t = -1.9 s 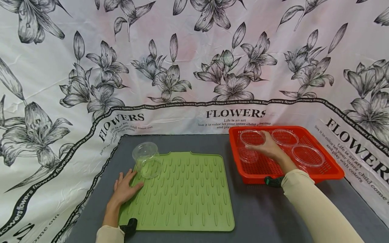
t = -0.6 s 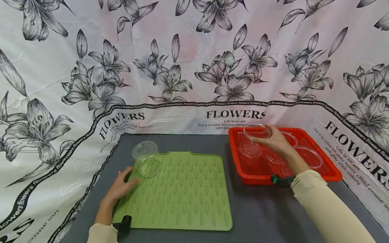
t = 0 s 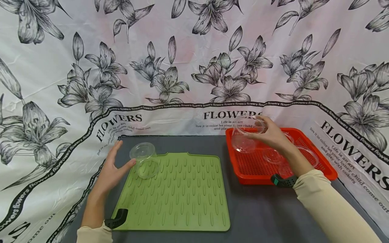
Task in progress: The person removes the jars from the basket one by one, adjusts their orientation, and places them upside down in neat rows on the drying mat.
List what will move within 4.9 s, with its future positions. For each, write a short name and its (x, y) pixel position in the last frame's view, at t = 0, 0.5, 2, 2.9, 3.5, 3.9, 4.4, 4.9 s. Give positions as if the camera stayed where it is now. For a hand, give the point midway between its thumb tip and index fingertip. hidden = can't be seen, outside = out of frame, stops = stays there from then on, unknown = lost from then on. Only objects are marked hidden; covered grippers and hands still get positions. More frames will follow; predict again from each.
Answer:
clear plastic jar: (247, 134) (228, 137) (201, 168) (197, 164) (197, 165) (198, 167) (200, 173) (200, 175)
left hand: (133, 149) (164, 145) (200, 169) (194, 163) (195, 165) (188, 163) (194, 166) (199, 170)
right hand: (253, 123) (235, 127) (204, 161) (209, 165) (208, 167) (209, 167) (206, 172) (206, 176)

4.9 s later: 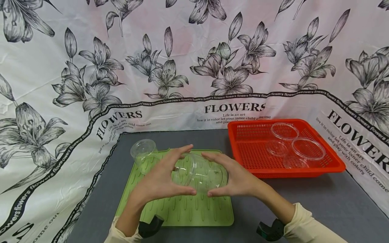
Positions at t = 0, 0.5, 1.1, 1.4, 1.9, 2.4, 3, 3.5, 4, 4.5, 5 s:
clear plastic jar: (200, 173) (200, 172) (200, 165) (198, 161) (198, 159) (198, 156) (198, 154) (197, 152) (193, 151) (192, 150) (189, 151)
left hand: (198, 168) (199, 170) (189, 163) (187, 162) (187, 160) (186, 157) (169, 151) (122, 150) (123, 161) (134, 171) (139, 176)
right hand: (206, 173) (208, 171) (220, 163) (220, 157) (216, 155) (214, 151) (211, 149) (211, 148) (204, 148) (200, 147) (195, 147)

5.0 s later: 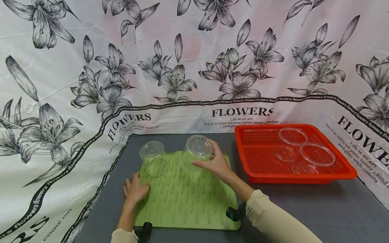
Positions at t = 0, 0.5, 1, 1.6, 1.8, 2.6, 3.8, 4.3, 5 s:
clear plastic jar: (196, 153) (193, 154) (190, 156) (184, 157) (183, 157) stops
right hand: (203, 149) (198, 150) (195, 151) (188, 151) (188, 151) (185, 152) (194, 148) (203, 147) (207, 149)

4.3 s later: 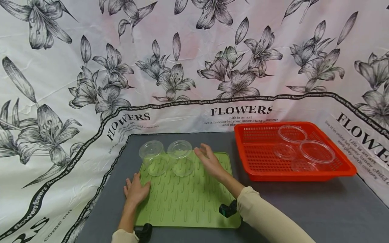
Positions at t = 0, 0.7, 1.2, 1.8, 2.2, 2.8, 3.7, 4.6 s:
right hand: (202, 146) (206, 148) (210, 149) (217, 146) (227, 142) (248, 133) (269, 130) (307, 132)

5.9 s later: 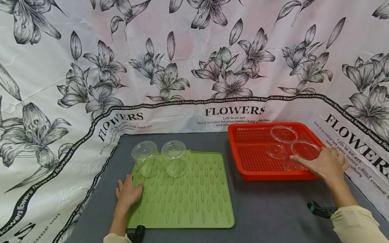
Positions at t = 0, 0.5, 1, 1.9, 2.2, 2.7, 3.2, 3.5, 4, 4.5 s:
clear plastic jar: (301, 157) (302, 156) (304, 152) (298, 146) (296, 144) (284, 141) (263, 139) (247, 140) (232, 148) (219, 155)
left hand: (141, 177) (140, 177) (140, 177) (131, 166) (129, 160) (139, 149) (161, 147) (176, 147) (194, 152) (206, 160)
right hand: (308, 157) (311, 152) (312, 144) (306, 136) (302, 134) (288, 131) (267, 129) (250, 132) (235, 141) (221, 149)

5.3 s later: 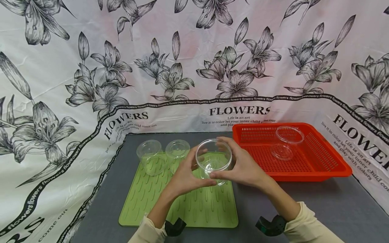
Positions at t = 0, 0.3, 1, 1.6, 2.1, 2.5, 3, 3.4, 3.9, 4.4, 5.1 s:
clear plastic jar: (215, 161) (213, 162) (209, 160) (211, 160) (213, 162) (211, 169) (209, 173) (208, 174) (207, 168) (204, 164) (204, 166)
left hand: (214, 162) (212, 162) (207, 159) (209, 160) (204, 158) (204, 158) (210, 169) (208, 170) (199, 163) (195, 161) (193, 160)
right hand: (216, 156) (219, 156) (224, 165) (223, 165) (224, 165) (219, 171) (217, 175) (218, 173) (226, 166) (224, 164) (220, 164)

